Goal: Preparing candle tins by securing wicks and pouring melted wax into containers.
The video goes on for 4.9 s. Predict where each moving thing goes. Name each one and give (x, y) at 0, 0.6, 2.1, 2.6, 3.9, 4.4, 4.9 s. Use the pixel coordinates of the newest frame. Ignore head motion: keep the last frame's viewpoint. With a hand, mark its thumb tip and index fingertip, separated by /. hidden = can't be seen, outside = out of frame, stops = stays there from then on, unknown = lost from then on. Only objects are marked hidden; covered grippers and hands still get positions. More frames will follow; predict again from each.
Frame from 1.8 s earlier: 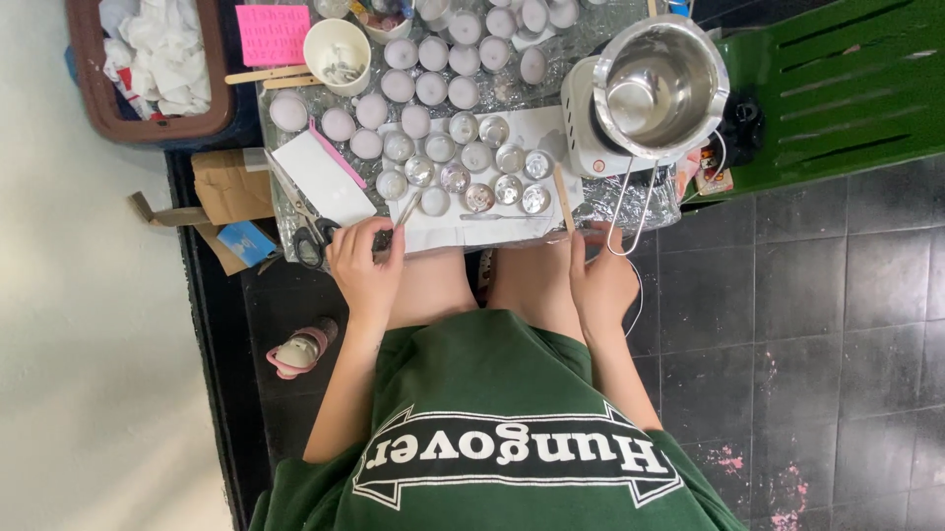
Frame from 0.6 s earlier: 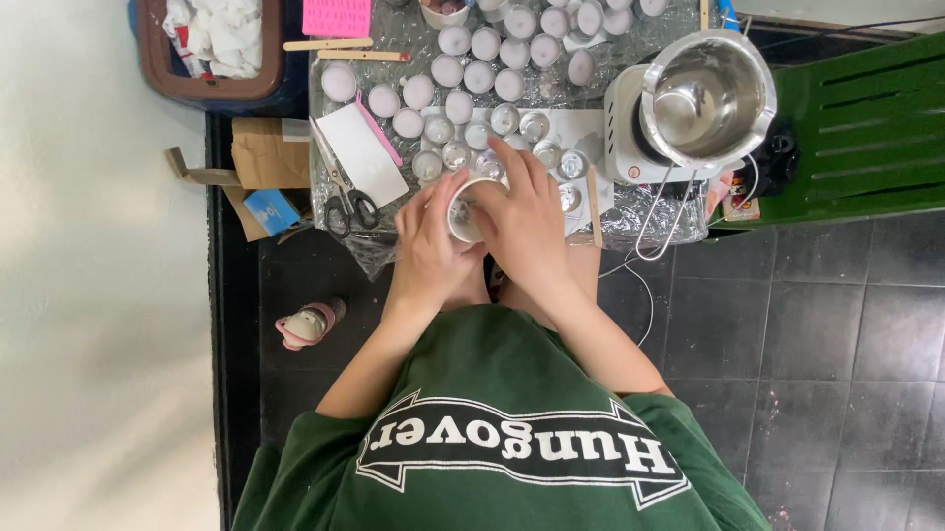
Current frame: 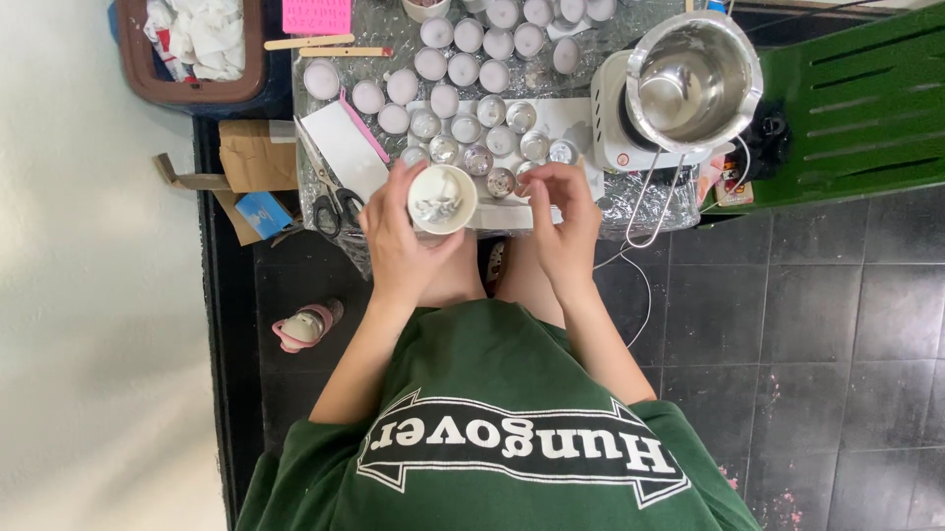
white paper cup of wicks: (440, 199) (406, 207) (485, 248) (476, 247) (461, 247) (460, 247) (461, 234)
short candle wick with metal tab: hidden hidden (517, 246) (511, 183) (480, 154) stops
left hand: (459, 226)/(398, 163) (434, 229)/(357, 176) (494, 278)/(469, 208) (487, 276)/(459, 206) (474, 274)/(443, 208) (474, 274)/(441, 207) (474, 260)/(442, 200)
right hand: (532, 183)/(536, 174) (503, 166)/(504, 141) (530, 245)/(531, 233) (522, 190)/(531, 173) (490, 157)/(487, 141) (494, 153)/(500, 132) (483, 244)/(483, 231)

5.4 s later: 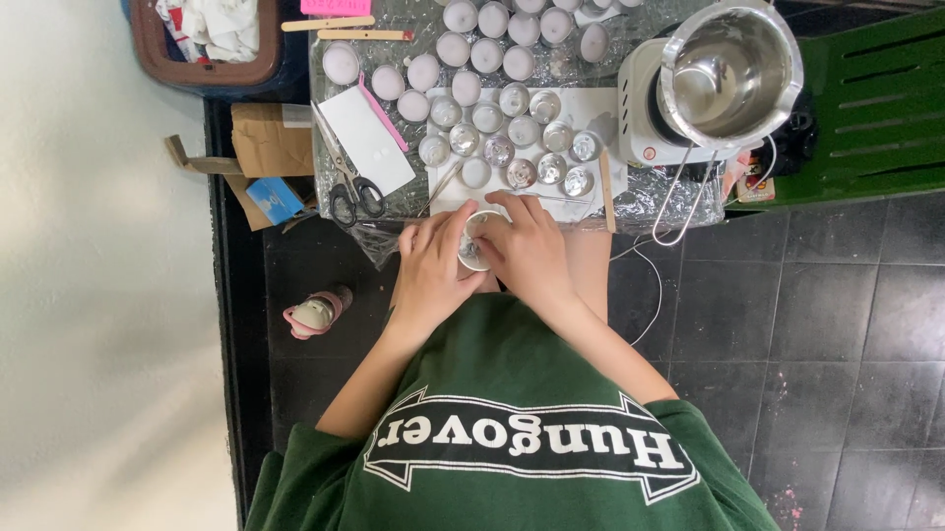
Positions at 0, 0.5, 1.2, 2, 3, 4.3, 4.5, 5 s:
white paper cup of wicks: (481, 240) (478, 234) (483, 236) (486, 236) (495, 244) (421, 211) stops
short candle wick with metal tab: hidden hidden hidden hidden (502, 228) (502, 153) (483, 159) (474, 159)
left hand: (483, 271)/(469, 202) (485, 265)/(459, 194) (491, 272)/(465, 196) (492, 271)/(467, 195) (498, 274)/(504, 214) (443, 234)/(391, 177) stops
right hand: (485, 248)/(481, 232) (485, 241)/(490, 233) (478, 252)/(479, 247) (484, 251)/(483, 241) (509, 231)/(514, 226) (508, 163)/(512, 140) (490, 165)/(494, 144) (482, 166)/(484, 149)

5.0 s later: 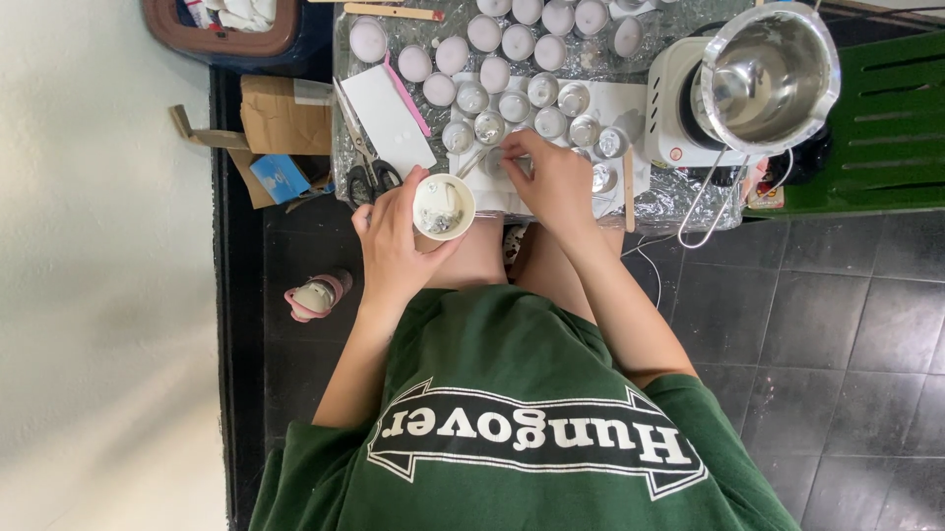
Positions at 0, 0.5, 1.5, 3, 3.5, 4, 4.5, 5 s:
white paper cup of wicks: (442, 207) (444, 209) (442, 207) (506, 235) (510, 234) (503, 225) (504, 238) (505, 236)
left hand: (461, 231)/(419, 170) (462, 232)/(420, 172) (463, 231)/(418, 170) (510, 270)/(497, 192) (517, 267)/(506, 203) (517, 257)/(505, 234) (522, 273)/(505, 219) (501, 234)/(503, 214)
right hand: (504, 163)/(508, 147) (502, 162)/(506, 146) (532, 148)/(546, 125) (530, 229)/(532, 223) (541, 219)/(541, 209) (537, 219)/(539, 205) (511, 234)/(517, 227) (513, 236)/(510, 219)

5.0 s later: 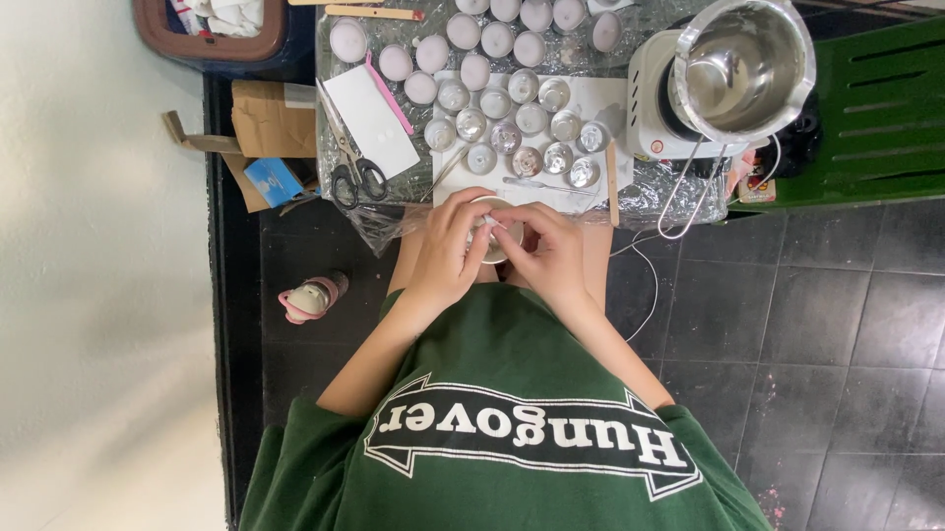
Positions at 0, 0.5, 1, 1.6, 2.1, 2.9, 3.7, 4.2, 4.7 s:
white paper cup of wicks: (492, 230) (490, 220) (491, 219) (494, 228) (490, 228) (488, 225) (484, 231) (467, 224) (426, 217)
short candle wick with metal tab: (486, 223) (486, 223) (488, 222) (511, 215) hidden hidden hidden (513, 206) (478, 111)
left hand: (487, 228)/(489, 208) (483, 226)/(486, 208) (486, 226)/(483, 207) (515, 259)/(485, 213) (500, 243)/(484, 207) (497, 247)/(488, 206) (500, 257)/(496, 213) (490, 244)/(460, 196) (454, 230)/(410, 189)
right hand: (499, 231)/(496, 214) (495, 226)/(495, 211) (498, 226)/(498, 213) (522, 221)/(527, 210) (502, 226)/(512, 221) (505, 232)/(511, 221) (506, 233)/(511, 222) (523, 208)/(526, 199) (498, 121)/(485, 102)

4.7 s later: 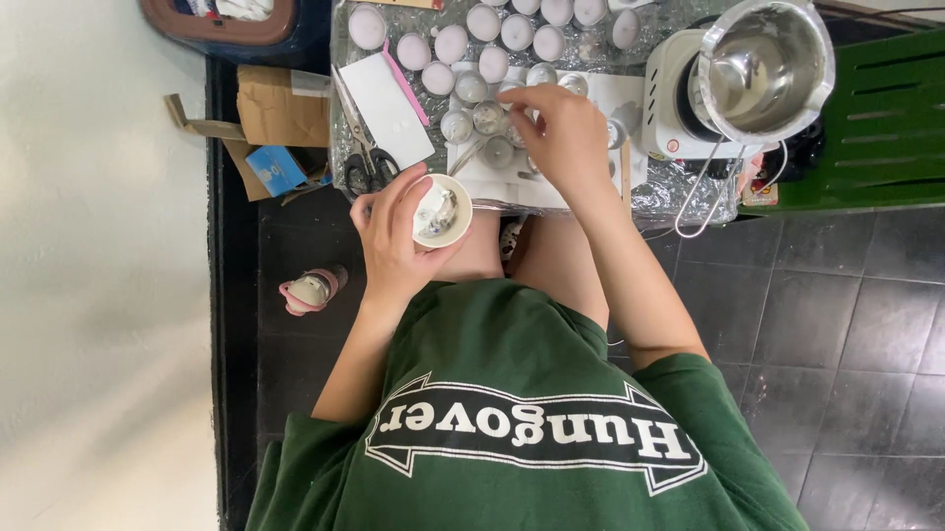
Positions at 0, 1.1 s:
short candle wick with metal tab: (495, 106) (474, 96)
right hand: (514, 117)/(502, 97) (494, 109)/(483, 95)

